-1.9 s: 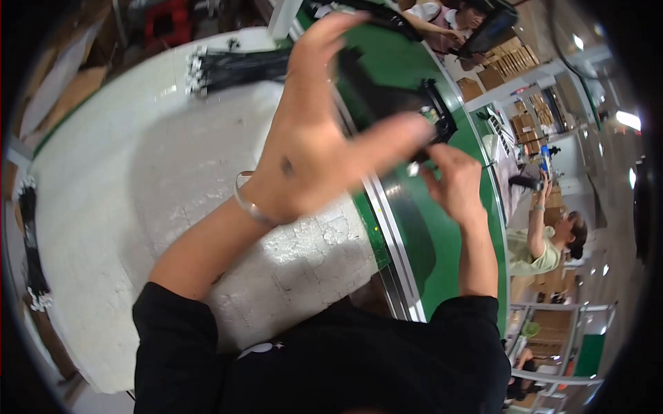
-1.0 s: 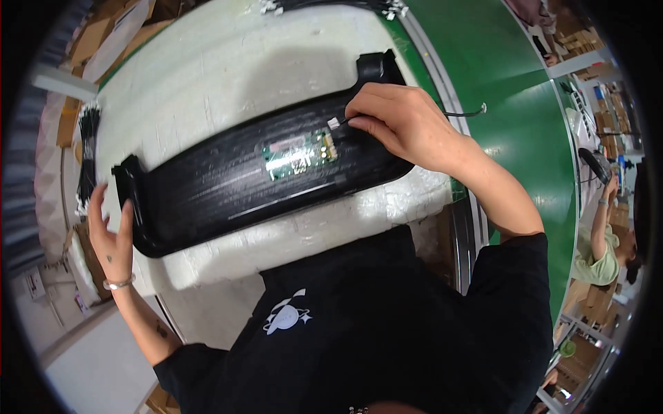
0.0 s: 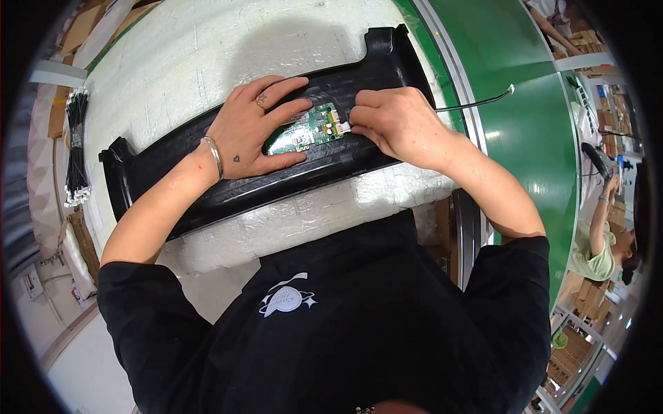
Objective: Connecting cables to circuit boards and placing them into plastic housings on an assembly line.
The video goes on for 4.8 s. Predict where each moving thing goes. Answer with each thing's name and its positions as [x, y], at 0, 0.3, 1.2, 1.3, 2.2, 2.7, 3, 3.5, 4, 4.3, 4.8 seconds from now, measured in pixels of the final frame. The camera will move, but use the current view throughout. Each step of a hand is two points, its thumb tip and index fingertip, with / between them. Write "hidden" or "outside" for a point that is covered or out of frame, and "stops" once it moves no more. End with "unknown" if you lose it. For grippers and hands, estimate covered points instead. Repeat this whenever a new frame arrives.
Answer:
black plastic housing with circuit board: [271, 140] [271, 142] [481, 31] [506, 30] [552, 47] stops
black cable with white connectors: [443, 110] [441, 112] [561, 152] [562, 152] [568, 113] stops
black cable with white connectors: hidden hidden hidden hidden outside outside outside [390, 42] [379, 35] [378, 36] [391, 33]
left hand: [294, 150]/[306, 102] [296, 152]/[308, 104] [320, 135]/[345, 73] [332, 126]/[339, 65] [411, 117]/[408, 75] [405, 119]/[401, 78] [386, 57]/[379, 34] [294, 15]/[300, 20] [292, 20]/[296, 18] [293, 23]/[298, 20] [303, 20]/[307, 22]
right hand: [362, 126]/[366, 123] [360, 130]/[363, 126] [502, 126]/[523, 132] [521, 103]/[537, 111] outside unknown

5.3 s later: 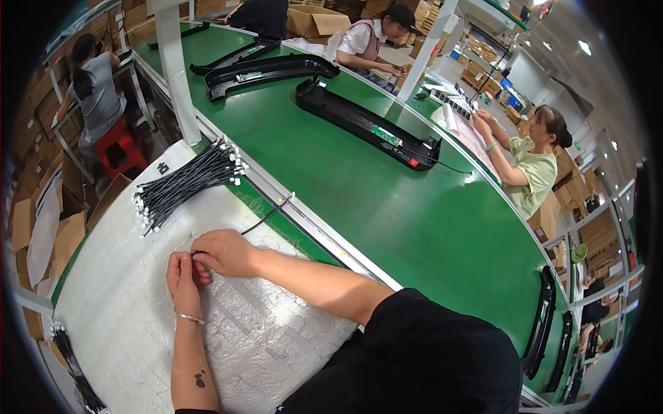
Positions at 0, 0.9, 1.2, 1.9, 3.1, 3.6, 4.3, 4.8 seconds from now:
black cable with white connectors: [249, 230] [254, 228] [261, 214] hidden [219, 225] stops
black plastic housing with circuit board: hidden [370, 55] [370, 55] [282, 85] [319, 107] stops
left hand: [185, 251]/[193, 259] [191, 250]/[197, 259] [191, 247]/[202, 259] [207, 250]/[214, 261] [159, 247]/[171, 241] [159, 251]/[168, 246] stops
right hand: [200, 257]/[200, 255] [205, 257]/[209, 256] [209, 228]/[209, 224] [282, 112]/[282, 106] [182, 258]/[173, 246] [178, 255]/[178, 246] [174, 260]/[174, 252] [171, 261]/[176, 252]

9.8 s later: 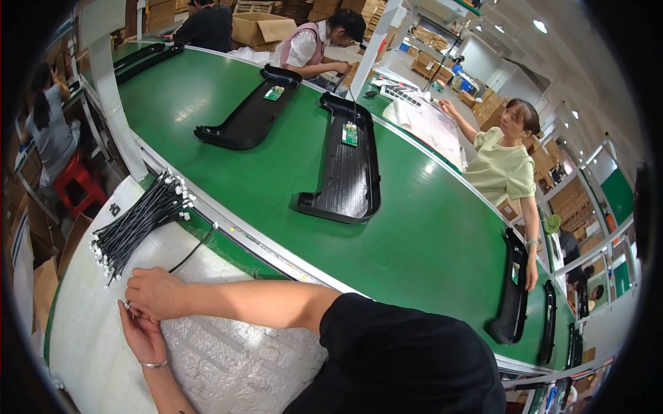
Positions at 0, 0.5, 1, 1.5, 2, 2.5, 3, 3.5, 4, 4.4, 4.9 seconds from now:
black cable with white connectors: [176, 267] [177, 266] [177, 266] [177, 264] [177, 264] [177, 264] [179, 253] [322, 154] [308, 200] [290, 260] [289, 284]
black plastic housing with circuit board: [253, 112] [253, 112] [253, 112] [253, 112] [253, 112] [253, 112] [253, 112] [258, 126] [231, 289] [198, 387] outside
left hand: [120, 302]/[130, 306] [118, 300]/[129, 304] [120, 302]/[129, 303] [123, 303]/[131, 298] [127, 302]/[133, 292] [127, 302]/[133, 291] [125, 302]/[133, 300] [130, 289]/[141, 293] [176, 335]/[175, 326] outside outside/[181, 403]
right hand: [140, 310]/[141, 303] [140, 309]/[141, 303] [141, 309]/[141, 302] [143, 305]/[141, 298] [143, 303]/[142, 297] [142, 302]/[141, 294] [139, 290]/[139, 284] [272, 164]/[283, 153] [225, 364]/[218, 342] [226, 311]/[239, 296] [237, 351]/[235, 343]

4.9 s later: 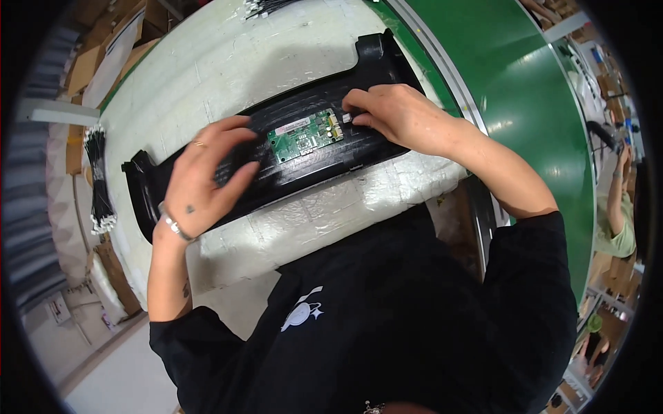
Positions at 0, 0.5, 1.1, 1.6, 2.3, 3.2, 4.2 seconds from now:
black cable with white connectors: [475, 95] [447, 116] [437, 113] [433, 92] [444, 96] [568, 114] [586, 155]
black plastic housing with circuit board: [275, 150] [281, 140] [282, 140] [276, 142] [280, 138] [476, 16] [533, 76]
left hand: [248, 164]/[249, 134] [327, 144]/[334, 111] [331, 138]/[334, 123] [291, 145]/[299, 95] [296, 146]/[303, 96] [262, 90]/[264, 48] [284, 35]/[278, 26]
right hand: [360, 121]/[362, 114] [365, 126]/[368, 117] [357, 136]/[354, 128] [366, 124]/[367, 122] [366, 131]/[362, 126] [510, 74]/[524, 75] [297, 0]/[294, 0]

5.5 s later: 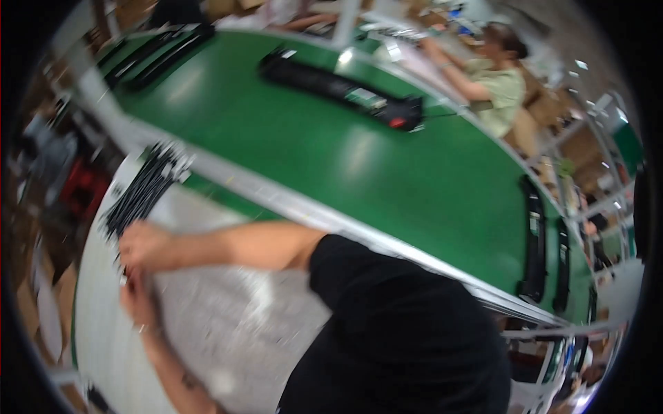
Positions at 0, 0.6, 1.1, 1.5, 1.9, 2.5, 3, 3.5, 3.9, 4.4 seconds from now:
black cable with white connectors: hidden [152, 210] [179, 224] [180, 233] [177, 238] [180, 241] [196, 247] [205, 227] [282, 77] [304, 77]
black plastic housing with circuit board: hidden hidden hidden hidden hidden hidden outside outside [272, 70] [298, 78]
left hand: [136, 273]/[134, 266] [139, 270]/[136, 259] [122, 261]/[128, 255] [134, 269]/[138, 267] [134, 280]/[134, 276] [134, 285]/[137, 285] [145, 288]/[150, 286] [150, 283]/[154, 283] [154, 276]/[157, 277] [158, 265]/[160, 266]
right hand: [134, 272]/[130, 266] [134, 263]/[131, 258] [152, 271]/[154, 266] [154, 279]/[159, 273] [143, 287]/[144, 284] [148, 291]/[147, 291] [161, 292]/[160, 288] [166, 265]/[163, 262] [245, 82]/[250, 76] [285, 84]/[294, 83]

